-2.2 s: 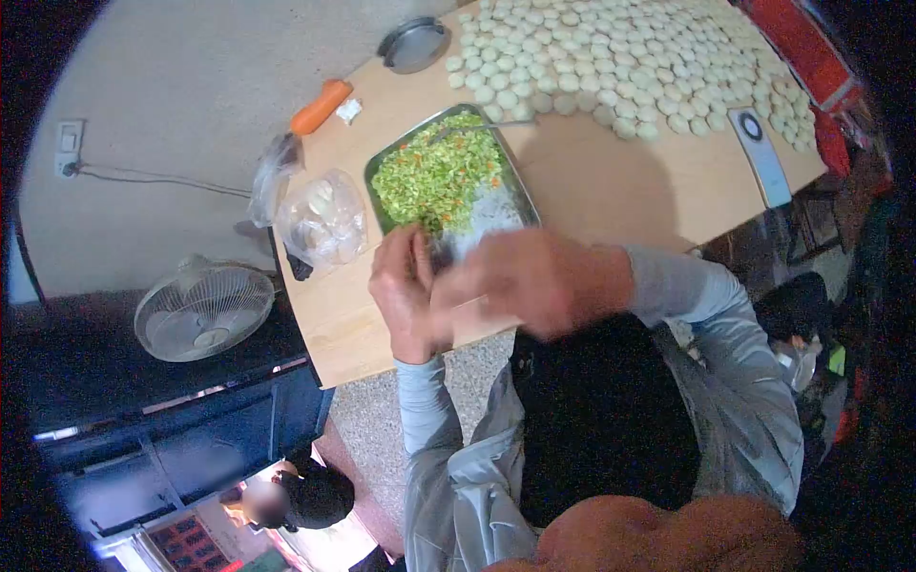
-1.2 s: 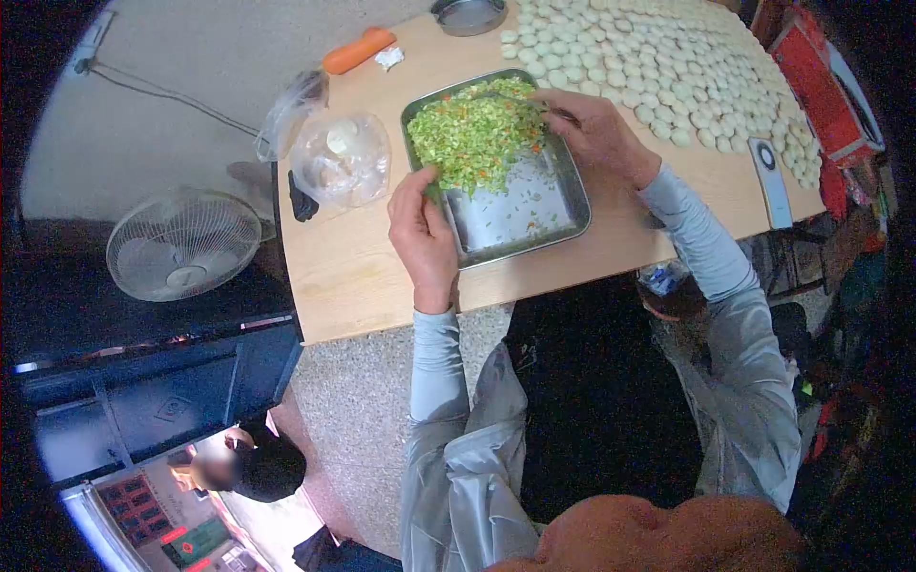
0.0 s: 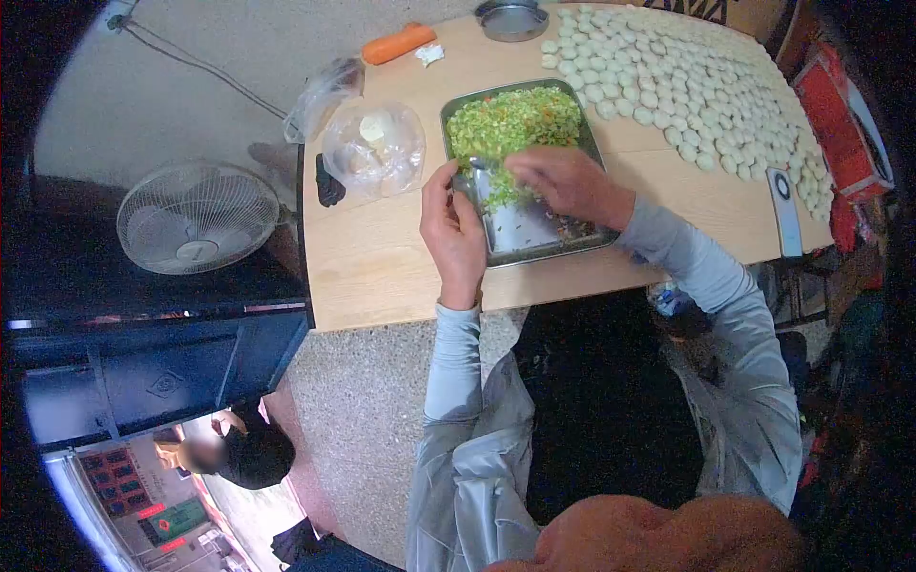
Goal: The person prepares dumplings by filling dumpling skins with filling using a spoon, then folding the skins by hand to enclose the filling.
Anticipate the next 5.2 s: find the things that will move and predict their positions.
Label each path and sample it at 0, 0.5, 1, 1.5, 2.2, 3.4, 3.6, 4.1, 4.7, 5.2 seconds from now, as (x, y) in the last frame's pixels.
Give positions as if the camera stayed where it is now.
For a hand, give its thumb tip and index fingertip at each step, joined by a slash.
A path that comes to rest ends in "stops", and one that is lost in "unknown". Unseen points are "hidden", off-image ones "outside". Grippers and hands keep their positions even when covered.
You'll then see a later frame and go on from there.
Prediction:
metal spoon: (497, 166) (549, 189) (530, 184) (527, 210) (551, 144) (588, 199) (601, 184) (575, 136) (574, 123) (537, 131)
right hand: (518, 179)/(508, 164) (564, 182)/(550, 180) (549, 181)/(538, 175) (544, 198)/(535, 195) (570, 147)/(563, 138) (611, 197)/(607, 187) (625, 182)/(622, 173) (603, 138)/(599, 127) (599, 129)/(594, 121) (562, 140)/(553, 133)

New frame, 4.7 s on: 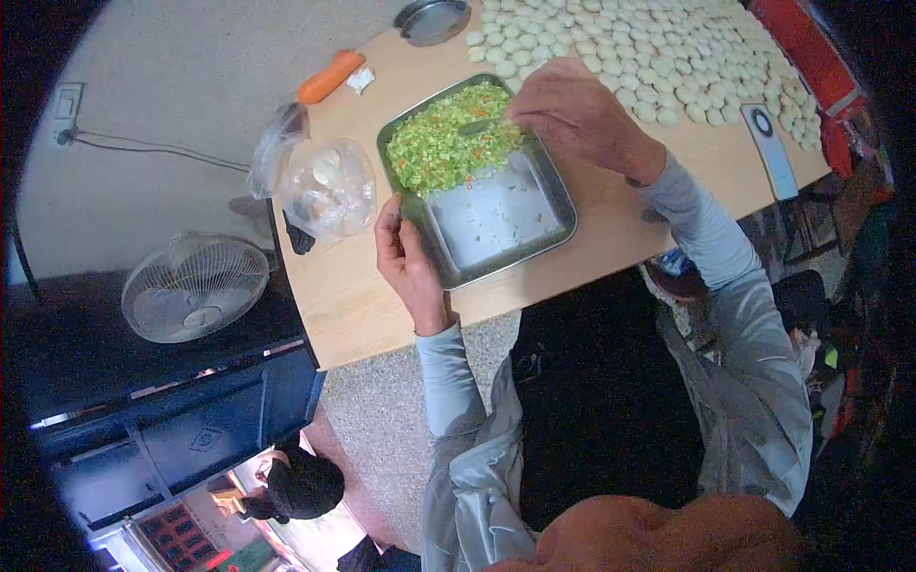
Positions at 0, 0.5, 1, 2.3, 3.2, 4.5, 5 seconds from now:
metal spoon: (498, 122) (463, 141) (462, 124) (475, 107) (502, 101) stops
left hand: (405, 222)/(398, 197) (406, 224)/(399, 200) (405, 223)/(398, 199) (455, 162)/(452, 161) (478, 154)/(476, 136) (441, 148)/(440, 141) (455, 138)/(455, 135)
right hand: (522, 123)/(516, 116) (486, 146)/(476, 141) (496, 116)/(489, 108) (501, 136)/(494, 123) (499, 157)/(502, 150) (522, 112)/(512, 102) (524, 110)/(511, 105)

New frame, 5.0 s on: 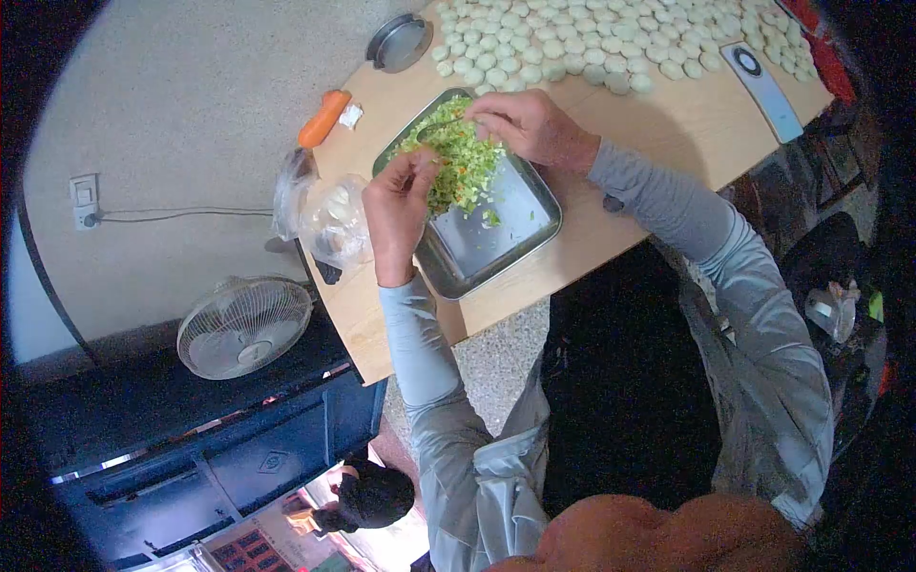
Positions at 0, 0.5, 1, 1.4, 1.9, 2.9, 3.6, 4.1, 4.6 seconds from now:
left hand: (429, 161)/(431, 157) (441, 165)/(440, 158) (464, 172)/(460, 163) (455, 163)/(455, 156) (461, 153)/(461, 140) (462, 156)/(455, 147) (464, 163)/(454, 148) (453, 158)/(457, 142) (464, 167)/(459, 156)
right hand: (483, 120)/(472, 117) (484, 113)/(473, 110) (484, 121)/(474, 115) (481, 135)/(473, 124) (479, 146)/(472, 132) (479, 155)/(476, 145) (477, 166)/(479, 155) (482, 115)/(471, 107) (488, 98)/(481, 87)

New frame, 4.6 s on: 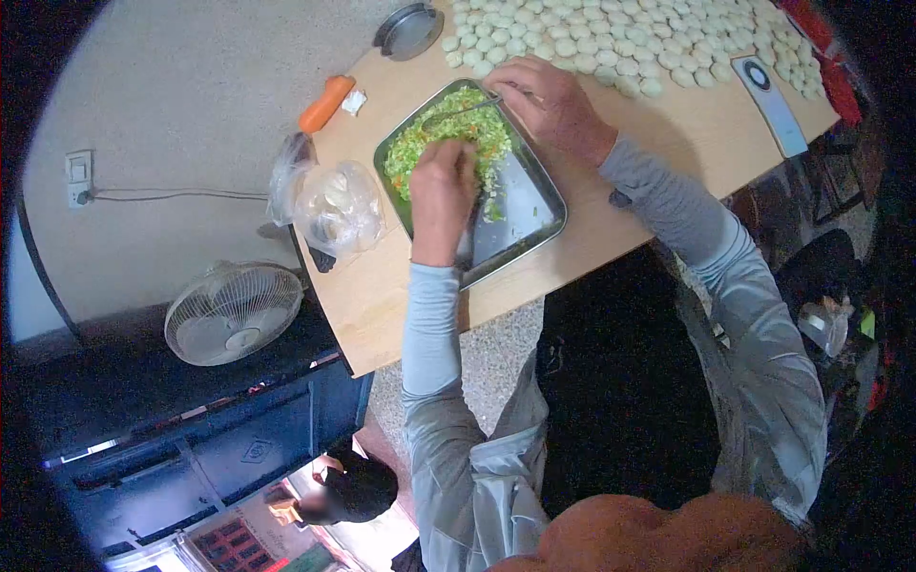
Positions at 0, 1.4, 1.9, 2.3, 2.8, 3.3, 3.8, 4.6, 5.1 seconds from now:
left hand: (468, 159)/(465, 147) (411, 159)/(409, 134) (408, 171)/(399, 147) (460, 220)/(437, 193) (487, 165)/(484, 139) (463, 198)/(458, 177) (422, 189)/(426, 175) (455, 172)/(449, 163) (442, 167)/(438, 164)
right hand: (500, 90)/(493, 79) (495, 100)/(474, 94) (498, 98)/(479, 96) (500, 95)/(487, 89) (502, 100)/(489, 93) (500, 100)/(489, 93) (502, 90)/(492, 81) (506, 95)/(500, 84) (503, 84)/(495, 67)

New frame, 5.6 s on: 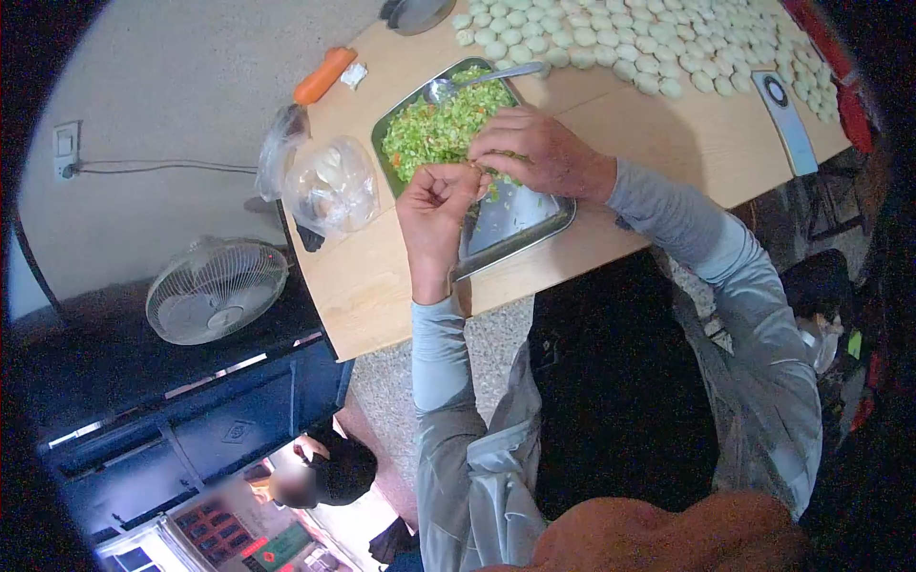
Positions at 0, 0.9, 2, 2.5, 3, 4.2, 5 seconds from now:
left hand: (474, 172)/(468, 171) (476, 186)/(463, 172) (450, 173)/(447, 164) (459, 172)/(454, 170) (459, 170)/(454, 170) (463, 173)/(444, 161) unknown
right hand: (487, 166)/(478, 153) (494, 185)/(484, 174) (515, 78)/(511, 47) (513, 87)/(506, 55) (512, 95)/(504, 68) (511, 89)/(509, 82) unknown

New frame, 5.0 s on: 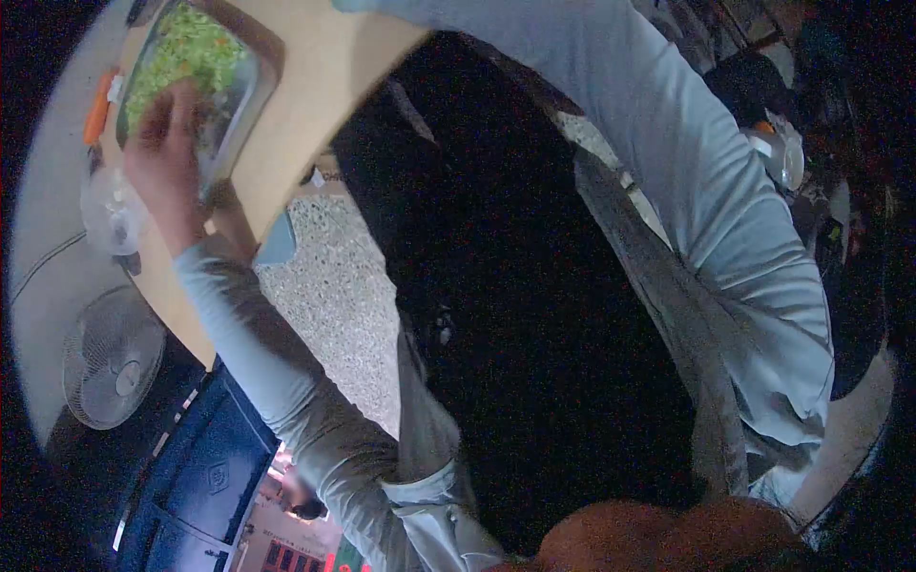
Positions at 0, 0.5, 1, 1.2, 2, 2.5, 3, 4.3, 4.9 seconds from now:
metal spoon: hidden (150, 25) (125, 30) (125, 30) (127, 31) (133, 3) outside outside (142, 14)

